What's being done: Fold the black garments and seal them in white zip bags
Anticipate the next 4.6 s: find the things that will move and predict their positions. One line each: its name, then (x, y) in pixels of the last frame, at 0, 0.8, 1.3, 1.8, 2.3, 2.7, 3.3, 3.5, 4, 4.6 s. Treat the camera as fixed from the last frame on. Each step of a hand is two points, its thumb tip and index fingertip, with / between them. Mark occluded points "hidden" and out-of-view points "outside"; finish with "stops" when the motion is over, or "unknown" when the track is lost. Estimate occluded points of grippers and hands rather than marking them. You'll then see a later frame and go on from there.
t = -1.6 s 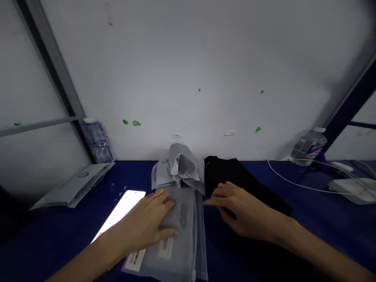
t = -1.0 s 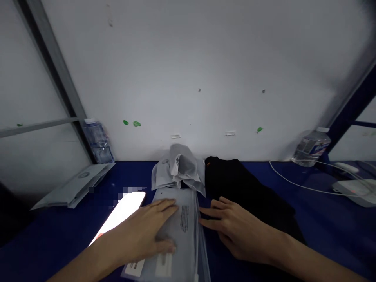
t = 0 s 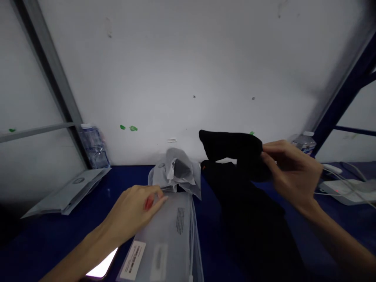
black garment: (244, 161) (207, 217) (204, 210) (201, 204) (203, 213) (202, 201) (207, 210) (207, 204) (191, 234) (193, 236)
left hand: (167, 197)/(162, 204) (179, 228)/(177, 226) (166, 195)/(165, 202) (152, 177)/(152, 179) (157, 181)/(157, 183) (146, 171)/(146, 170) (171, 225)/(172, 210) (164, 208)/(168, 212) (169, 205)/(167, 204) (173, 204)/(170, 207)
right hand: (258, 153)/(258, 155) (217, 191)/(217, 195) (209, 222)/(208, 204) (226, 182)/(226, 186) (225, 196)/(222, 198) (244, 179)/(240, 176) (232, 200)/(228, 202) (238, 183)/(235, 180) (232, 205)/(228, 194) (240, 194)/(231, 194)

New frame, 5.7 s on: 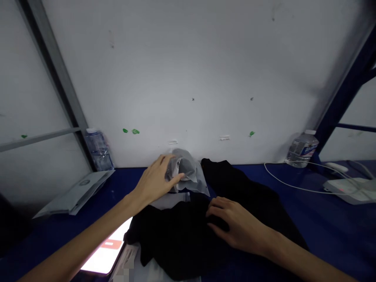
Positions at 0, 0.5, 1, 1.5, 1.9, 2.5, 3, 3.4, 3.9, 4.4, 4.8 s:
black garment: (185, 235) (185, 235) (185, 235) (185, 235) (185, 235) (196, 235) (196, 199) (199, 230) (198, 232) (201, 215) (195, 232)
left hand: (182, 174)/(178, 158) (176, 175)/(174, 166) (179, 170)/(177, 160) (184, 176)/(189, 160) (181, 178)/(188, 159) (174, 226)/(177, 204) (160, 185)/(165, 187) (164, 198)/(169, 197) (160, 211)/(166, 207) (154, 194)/(155, 195) (167, 215)/(161, 212)
right hand: (212, 222)/(205, 220) (203, 216)/(200, 196) (206, 217)/(200, 200) (209, 217)/(202, 201) (216, 199)/(207, 195) (219, 207)/(217, 208) (237, 173)/(236, 172) (222, 200)/(222, 192) (221, 192)/(222, 187) (229, 177)/(230, 181) (225, 198)/(227, 202)

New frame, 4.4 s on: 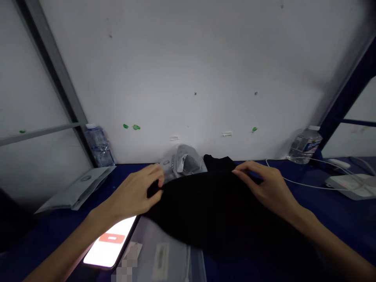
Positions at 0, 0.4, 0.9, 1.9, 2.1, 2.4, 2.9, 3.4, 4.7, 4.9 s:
black garment: (206, 210) (200, 227) (201, 216) (204, 230) (204, 216) (203, 226) (199, 228) (209, 200) (204, 232) (202, 232)
left hand: (157, 189)/(158, 190) (171, 210)/(165, 207) (164, 198)/(163, 203) (165, 198)/(159, 202) (158, 176)/(152, 184) (156, 182)/(140, 211) (159, 210)/(160, 208) (152, 168)/(153, 166) (169, 205)/(174, 196) (167, 207)/(172, 202)
right hand: (235, 171)/(235, 176) (230, 193)/(232, 197) (229, 185)/(227, 186) (229, 184)/(232, 186) (238, 170)/(247, 177) (236, 175)/(255, 191) (230, 185)/(224, 185) (262, 160)/(274, 174) (235, 194)/(229, 189) (237, 193)/(233, 195)

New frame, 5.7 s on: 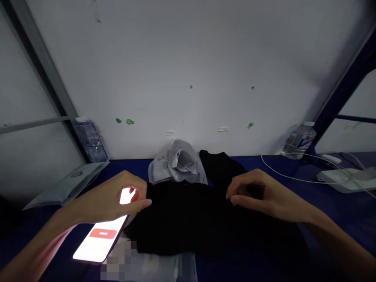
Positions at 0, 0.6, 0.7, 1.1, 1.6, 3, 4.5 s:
black garment: (194, 217) (194, 214) (196, 211) (198, 213) (199, 213) (186, 221) (191, 205)
left hand: (153, 196)/(139, 205) (150, 201)/(153, 208) (145, 196)/(148, 204) (154, 199)/(160, 202) (169, 210)/(166, 202) (178, 215)/(192, 205) (161, 195)/(159, 207)
right hand: (231, 198)/(230, 201) (228, 170)/(231, 173) (233, 164)/(235, 166) (225, 179)/(221, 169) (225, 173)/(225, 176) (220, 185)/(214, 182) (230, 181)/(219, 176)

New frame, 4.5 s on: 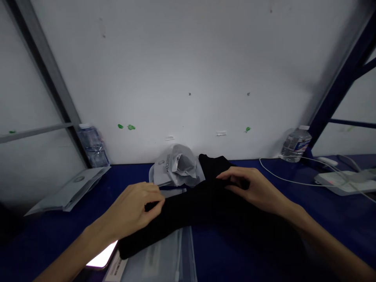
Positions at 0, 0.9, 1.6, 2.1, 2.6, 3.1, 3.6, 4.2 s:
black garment: (191, 208) (187, 201) (194, 197) (197, 188) (196, 198) (195, 196) (193, 206) (193, 210)
left hand: (161, 199)/(160, 211) (145, 173)/(147, 179) (148, 173)/(150, 173) (142, 163)/(134, 173) (156, 168)/(155, 170) (140, 166)/(134, 174) (154, 170)/(153, 172) (155, 177)/(154, 181)
right hand: (227, 185)/(217, 180) (225, 178)/(220, 180) (228, 169)/(234, 171) (247, 162)/(256, 162) (227, 175)/(224, 170) (240, 168)/(240, 165) (229, 176)/(228, 168) (239, 180)/(223, 170)

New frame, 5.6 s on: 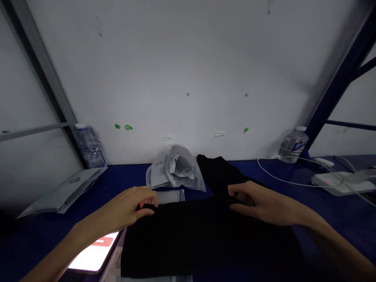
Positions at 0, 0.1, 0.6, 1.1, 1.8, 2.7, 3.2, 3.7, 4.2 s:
black garment: (194, 235) (194, 229) (192, 222) (191, 224) (183, 228) (186, 227) (180, 228) (177, 231) (176, 231)
left hand: (153, 210)/(157, 209) (154, 209)/(157, 208) (159, 206)/(162, 208) (158, 201)/(157, 204) (167, 231)/(180, 223) (170, 217)/(178, 208) (164, 216)/(166, 224) (154, 203)/(157, 203) (144, 207)/(147, 204)
right hand: (230, 205)/(239, 207) (229, 202)/(238, 204) (230, 185)/(243, 195) (224, 185)/(219, 179) (205, 227)/(196, 209) (209, 210)/(207, 213) (203, 218)/(192, 206) (196, 241)/(181, 214) (196, 241)/(182, 215)

